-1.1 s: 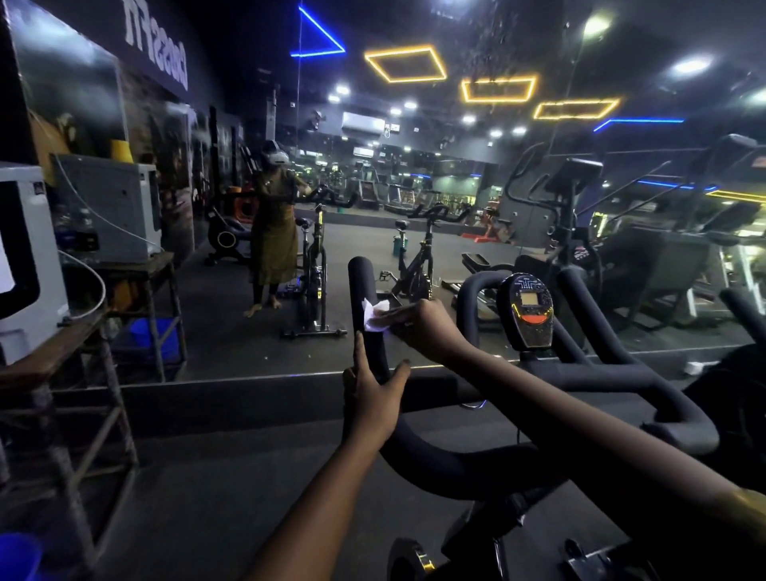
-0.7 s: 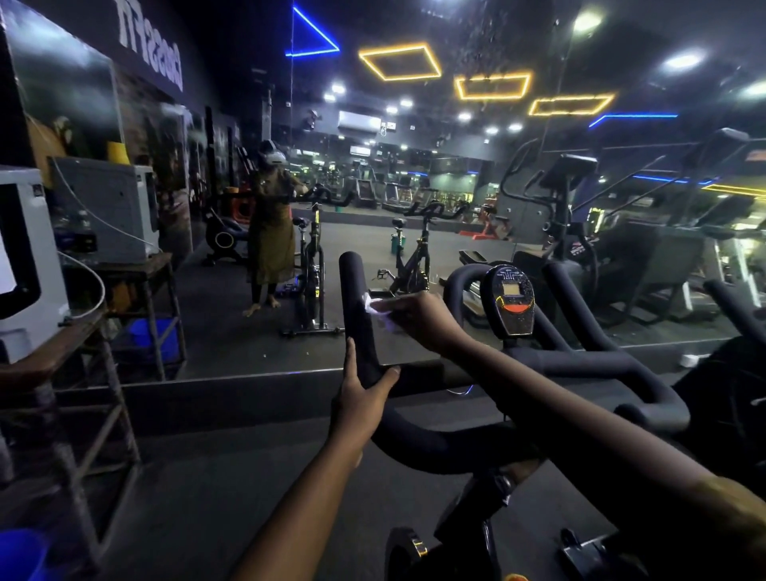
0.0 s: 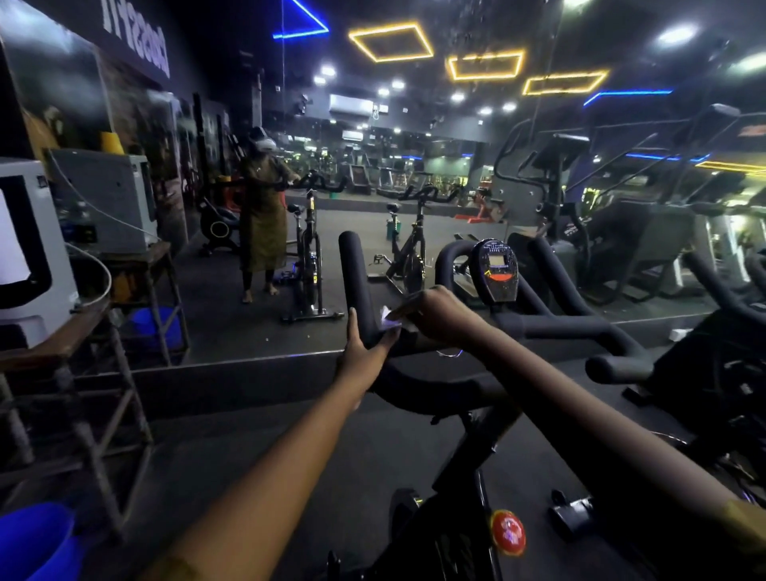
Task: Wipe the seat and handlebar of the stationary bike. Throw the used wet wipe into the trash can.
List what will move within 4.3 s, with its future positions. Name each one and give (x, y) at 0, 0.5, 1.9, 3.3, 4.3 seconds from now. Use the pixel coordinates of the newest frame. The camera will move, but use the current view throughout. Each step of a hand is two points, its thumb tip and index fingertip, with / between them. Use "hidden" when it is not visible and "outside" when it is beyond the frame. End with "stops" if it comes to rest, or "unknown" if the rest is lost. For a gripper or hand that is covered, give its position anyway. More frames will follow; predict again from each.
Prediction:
crumpled white wet wipe: (390, 317) (280, 363) hidden hidden hidden
left hand: (396, 329)/(352, 306) (278, 410)/(282, 381) unknown
right hand: (410, 316)/(390, 312) (294, 369)/(282, 360) unknown

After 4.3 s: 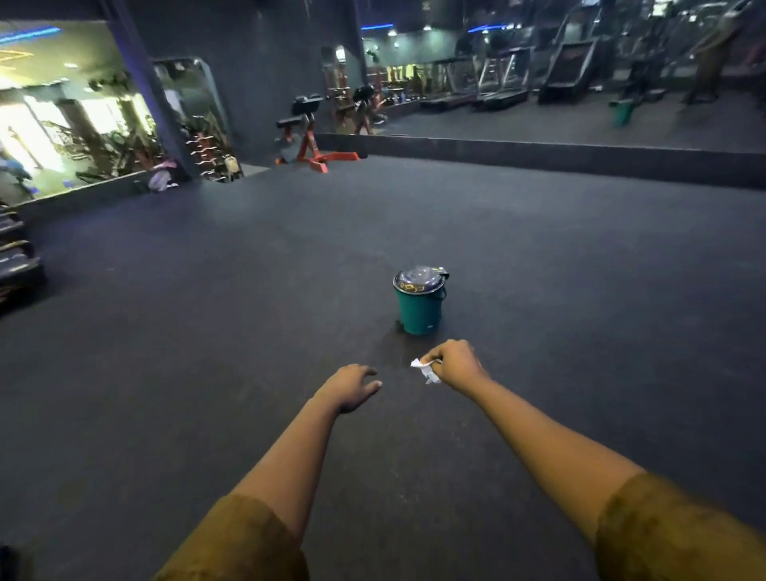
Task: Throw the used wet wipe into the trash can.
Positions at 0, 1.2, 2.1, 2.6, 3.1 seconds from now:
crumpled white wet wipe: (426, 370) (380, 241) (407, 275) (409, 261) (407, 257)
round black trash can lid: (420, 279) (420, 279) (417, 279) (416, 266) (427, 246)
left hand: (378, 382)/(370, 371) (360, 241)/(360, 247) (393, 272)/(395, 282) (395, 265)/(396, 265) (414, 239)/(413, 239)
right hand: (435, 363)/(422, 362) (384, 239)/(382, 239) (409, 274)/(411, 275) (411, 262)/(413, 261) (409, 256)/(412, 258)

